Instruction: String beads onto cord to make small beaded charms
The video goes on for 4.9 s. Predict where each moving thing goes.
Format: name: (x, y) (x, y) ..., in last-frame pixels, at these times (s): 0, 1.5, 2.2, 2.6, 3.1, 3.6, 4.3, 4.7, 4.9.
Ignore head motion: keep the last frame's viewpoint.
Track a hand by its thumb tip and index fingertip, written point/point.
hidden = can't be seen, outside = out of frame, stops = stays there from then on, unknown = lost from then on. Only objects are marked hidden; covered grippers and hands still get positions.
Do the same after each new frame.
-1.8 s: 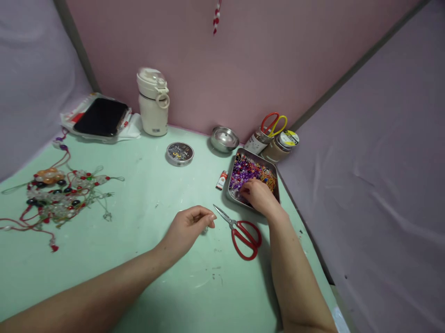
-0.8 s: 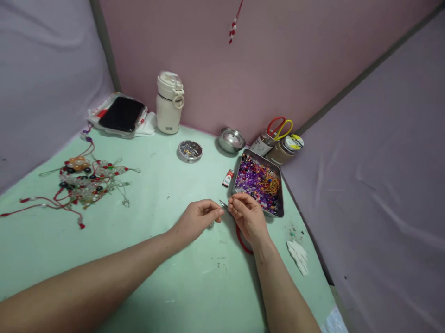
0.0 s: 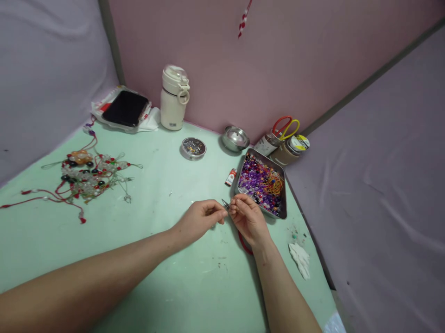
clear bead charm on thin cord: (213, 226) (218, 229) (221, 215) (222, 211) (223, 214) (228, 217) stops
left hand: (228, 212)/(226, 218) (227, 217)/(226, 225) (225, 206)/(224, 213) (223, 204)/(223, 209) (222, 205)/(224, 208) (222, 204)/(224, 210) (221, 208)/(226, 214) (222, 208)/(226, 213) (222, 208)/(226, 208)
right hand: (236, 200)/(237, 197) (230, 211)/(229, 209) (228, 206)/(229, 205) (235, 204)/(234, 206) (236, 210)/(231, 210) stops

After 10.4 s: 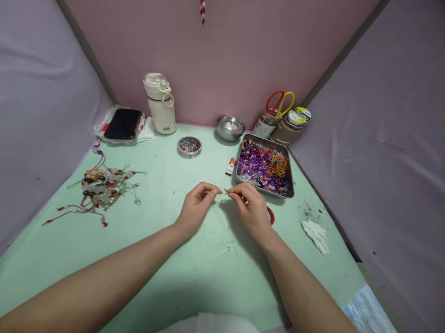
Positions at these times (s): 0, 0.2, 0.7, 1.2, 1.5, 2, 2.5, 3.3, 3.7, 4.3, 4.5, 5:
left hand: (218, 189)/(219, 193) (216, 188)/(216, 193) (212, 185)/(210, 190) (220, 192)/(217, 189) (223, 196)/(220, 197) (224, 199)/(223, 199) (227, 200)/(227, 201) (224, 194)/(223, 196) (221, 192)/(220, 195) (213, 183)/(212, 186) (212, 182)/(211, 184) (210, 181)/(207, 183)
right hand: (231, 192)/(228, 196) (232, 192)/(230, 196) (231, 193)/(229, 199) (227, 195)/(227, 199) (226, 197)/(226, 200) (226, 196)/(227, 201) (226, 198)/(226, 201) (220, 199)/(221, 197) (222, 203)/(223, 204) (220, 202)/(224, 200) (220, 202)/(227, 200) (221, 201)/(226, 197)

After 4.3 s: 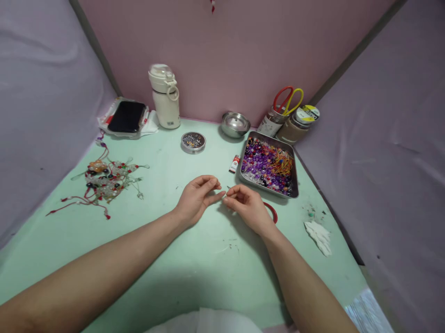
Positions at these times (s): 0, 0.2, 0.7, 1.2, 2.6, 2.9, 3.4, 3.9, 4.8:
left hand: (218, 179)/(216, 182) (217, 178)/(215, 181) (215, 177)/(211, 179) (211, 175)/(209, 176) (225, 186)/(224, 189) (231, 196)/(231, 198) (229, 193)/(228, 196) (228, 190)/(227, 195) (227, 189)/(225, 195)
right hand: (224, 199)/(228, 197) (223, 199)/(230, 198) (225, 198)/(229, 194) (225, 200)/(230, 193) (228, 192)/(228, 188) (229, 193)/(228, 196) (232, 189)/(231, 193) (265, 169)/(264, 171) (249, 174)/(246, 177)

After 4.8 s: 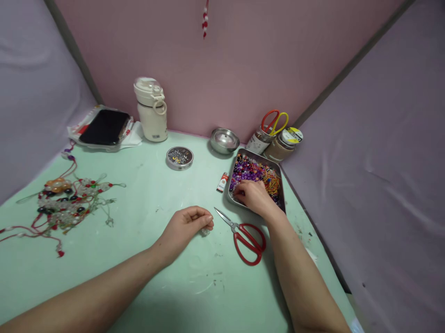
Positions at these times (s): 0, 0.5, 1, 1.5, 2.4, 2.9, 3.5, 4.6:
right hand: (238, 194)/(235, 197) (235, 200)/(232, 200) (222, 212)/(223, 207) (222, 213)/(223, 209) (216, 217)/(217, 214) (216, 216)/(214, 214) (243, 193)/(242, 191) (238, 189)/(234, 193)

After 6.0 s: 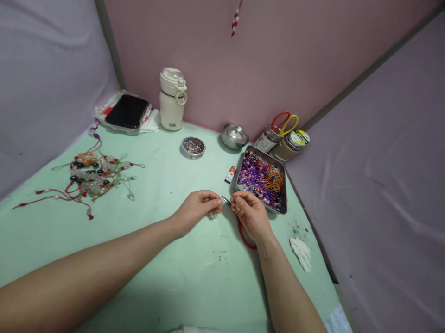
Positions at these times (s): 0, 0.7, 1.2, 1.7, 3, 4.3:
right hand: (235, 197)/(235, 195) (234, 198)/(233, 196) (232, 198)/(231, 196) (227, 201)/(225, 199) (230, 179)/(229, 187) (238, 199)/(237, 200)

